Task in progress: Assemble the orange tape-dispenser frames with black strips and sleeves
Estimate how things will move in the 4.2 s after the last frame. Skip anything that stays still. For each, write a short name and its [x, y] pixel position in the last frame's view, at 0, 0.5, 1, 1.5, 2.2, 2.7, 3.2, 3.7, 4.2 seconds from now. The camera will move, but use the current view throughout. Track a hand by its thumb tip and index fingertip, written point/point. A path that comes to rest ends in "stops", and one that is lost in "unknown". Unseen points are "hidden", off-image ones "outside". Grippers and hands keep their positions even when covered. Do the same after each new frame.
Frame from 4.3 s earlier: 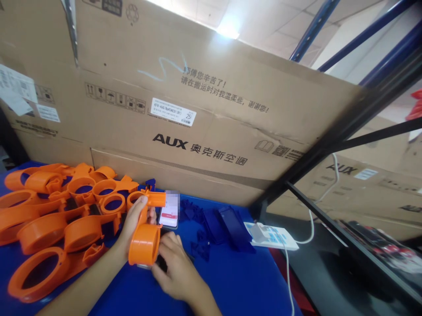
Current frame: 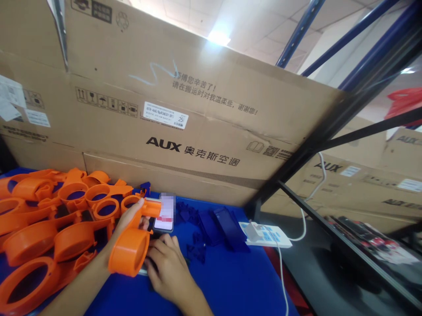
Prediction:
orange tape-dispenser frame: [132, 239] [139, 247] [151, 262] [152, 263] [148, 255] [148, 256] [148, 256] [149, 257] [151, 262]
silver metal blade: hidden hidden [171, 217] [169, 218] [158, 210] [158, 210] [159, 212] [159, 211] [164, 216]
black plastic strip: hidden hidden [173, 224] [169, 224] [158, 215] [159, 215] [160, 217] [160, 217] [165, 222]
left hand: [145, 199]/[143, 217] [152, 203]/[150, 215] [166, 221]/[163, 225] [167, 222]/[165, 222] [157, 214]/[153, 217] [157, 212]/[155, 212] [157, 213]/[154, 216] [158, 213]/[154, 213] [162, 219]/[160, 220]
right hand: [149, 260]/[143, 254] [150, 256]/[147, 252] [184, 233]/[181, 223] [181, 236]/[177, 228] [196, 231]/[198, 225] [197, 233]/[197, 230] [192, 234]/[192, 231] [186, 238]/[185, 232] [182, 231]/[186, 225]

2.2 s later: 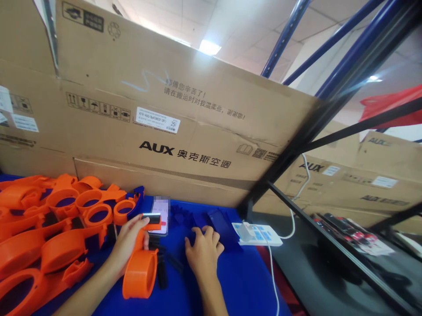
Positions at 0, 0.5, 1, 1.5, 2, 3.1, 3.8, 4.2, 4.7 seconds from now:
orange tape-dispenser frame: [141, 261] [141, 261] [142, 261] [143, 262] [144, 267] [146, 273] [139, 277] stops
silver metal blade: [152, 214] [151, 214] [152, 216] [153, 215] [157, 220] [160, 225] stops
black plastic strip: [152, 219] [152, 219] [153, 221] [153, 221] [158, 226] [162, 231] stops
small blue plastic side cap: hidden hidden hidden [182, 241] [181, 235] [173, 232] [170, 234] stops
left hand: [150, 218]/[146, 222] [150, 216]/[148, 217] [150, 218]/[147, 221] [151, 218]/[148, 217] [155, 223]/[153, 224] [159, 226]/[159, 227] [159, 225]/[160, 232] [158, 222]/[160, 239] [161, 225]/[164, 233]
right hand: [190, 234]/[192, 228] [191, 236]/[191, 233] [186, 236]/[186, 234] [180, 241]/[179, 236] [175, 234]/[179, 228] [175, 241]/[175, 227] [174, 247]/[171, 233] [173, 249]/[168, 235] [176, 238]/[178, 218]

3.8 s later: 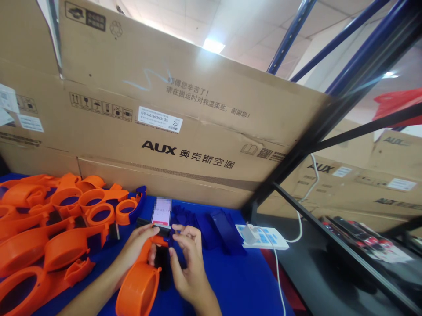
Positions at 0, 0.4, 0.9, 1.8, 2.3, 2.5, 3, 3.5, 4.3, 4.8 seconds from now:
orange tape-dispenser frame: [140, 277] [137, 277] [140, 279] [147, 284] [146, 284] [146, 288] [149, 281] [150, 283] [145, 285] [146, 279]
silver metal blade: [162, 227] [163, 228] [163, 228] hidden hidden [173, 246] [160, 228] [160, 230] [160, 230] hidden
black plastic strip: [163, 233] [164, 233] [164, 233] [165, 246] [166, 250] [169, 252] [160, 234] [159, 237] [159, 236] [158, 242]
small blue plastic side cap: [171, 235] [169, 237] [172, 236] hidden hidden hidden [172, 241] [169, 246] [170, 245] [168, 252]
left hand: [161, 226]/[162, 233] [160, 223]/[162, 240] [163, 226]/[166, 233] [166, 252]/[172, 229] [167, 256]/[174, 228] [170, 252]/[175, 232] [164, 231]/[164, 229] [167, 241]/[165, 231] [162, 236]/[165, 229] [159, 244]/[162, 225]
right hand: [176, 248]/[172, 234] [174, 250]/[170, 236] [178, 240]/[180, 219] [171, 257]/[167, 230] [173, 264]/[166, 231] [180, 264]/[166, 234] [172, 249]/[172, 235] [172, 251]/[171, 233] [167, 252]/[170, 236] [174, 248]/[173, 242]

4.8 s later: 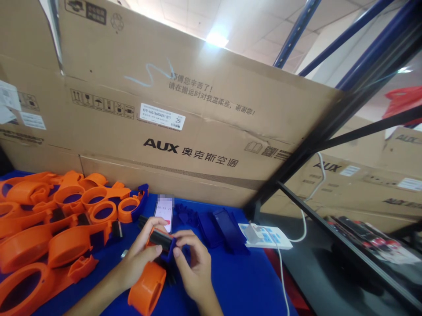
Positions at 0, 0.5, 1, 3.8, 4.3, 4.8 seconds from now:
orange tape-dispenser frame: [149, 277] [148, 295] [152, 290] [148, 259] [164, 262] [168, 260]
black plastic strip: [160, 241] [163, 265] [170, 251] hidden hidden hidden
small blue plastic side cap: [171, 251] [173, 279] [174, 266] [150, 215] [159, 223] [159, 227]
translucent blue plastic cover: hidden hidden hidden [217, 231] [189, 239] [180, 236]
left hand: [161, 242]/[165, 223] [165, 296]/[163, 215] [173, 273]/[180, 231] [151, 214]/[162, 222] [161, 226]/[161, 218] [162, 230]/[158, 215]
right hand: [176, 247]/[175, 241] [170, 299]/[162, 246] [174, 271]/[171, 243] [211, 225]/[213, 218] [180, 244]/[184, 224] [174, 244]/[178, 224]

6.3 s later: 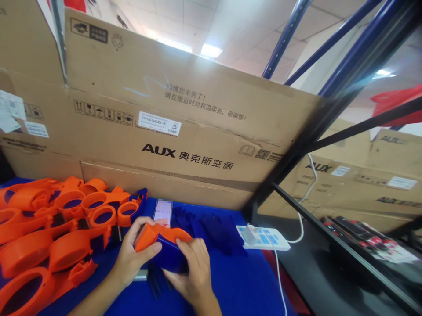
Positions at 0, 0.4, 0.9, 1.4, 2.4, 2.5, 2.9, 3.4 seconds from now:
orange tape-dispenser frame: [162, 237] [160, 236] [172, 258] [162, 268] [90, 299] [89, 295] [94, 279] [67, 306]
silver metal blade: hidden hidden hidden [165, 214] hidden hidden hidden [113, 277]
black plastic strip: hidden hidden [166, 225] [165, 220] hidden hidden hidden [107, 280]
translucent blue plastic cover: [169, 255] [168, 256] [179, 234] [168, 239] hidden hidden hidden hidden
left hand: [161, 240]/[153, 224] [160, 238]/[152, 225] [163, 248]/[165, 222] [162, 237]/[163, 218] [90, 305]/[108, 271] [89, 300]/[107, 269] [101, 282]/[112, 260] [87, 269]/[103, 263]
right hand: [164, 261]/[176, 238] [164, 263]/[176, 238] [187, 246]/[177, 236] [178, 244]/[171, 264] [183, 241]/[168, 257] [183, 241]/[168, 256] [181, 241]/[168, 256] [179, 243]/[168, 258]

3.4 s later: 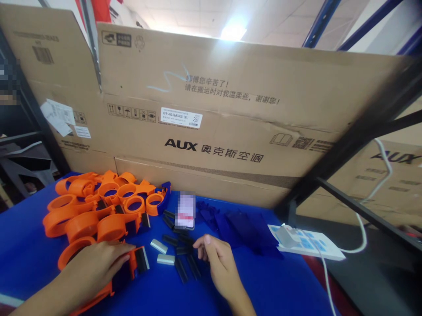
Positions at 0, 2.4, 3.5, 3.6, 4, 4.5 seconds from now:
orange tape-dispenser frame: [112, 275] [108, 250] stops
orange tape-dispenser frame: [79, 250] [121, 256] [204, 224] [196, 214] [169, 200] [166, 199]
silver metal blade: [146, 258] hidden [150, 235] [150, 235] hidden hidden
black plastic strip: [140, 260] hidden [145, 236] stops
left hand: [125, 248]/[137, 245] [121, 274]/[126, 276] [187, 229]/[194, 210] [182, 221]/[185, 201] [165, 201]/[166, 192] [164, 199]/[163, 190]
right hand: [205, 235]/[194, 249] [144, 266]/[141, 264] [202, 215]/[201, 214] [202, 215]/[202, 213] [183, 247]/[182, 240] [169, 266]/[163, 254]

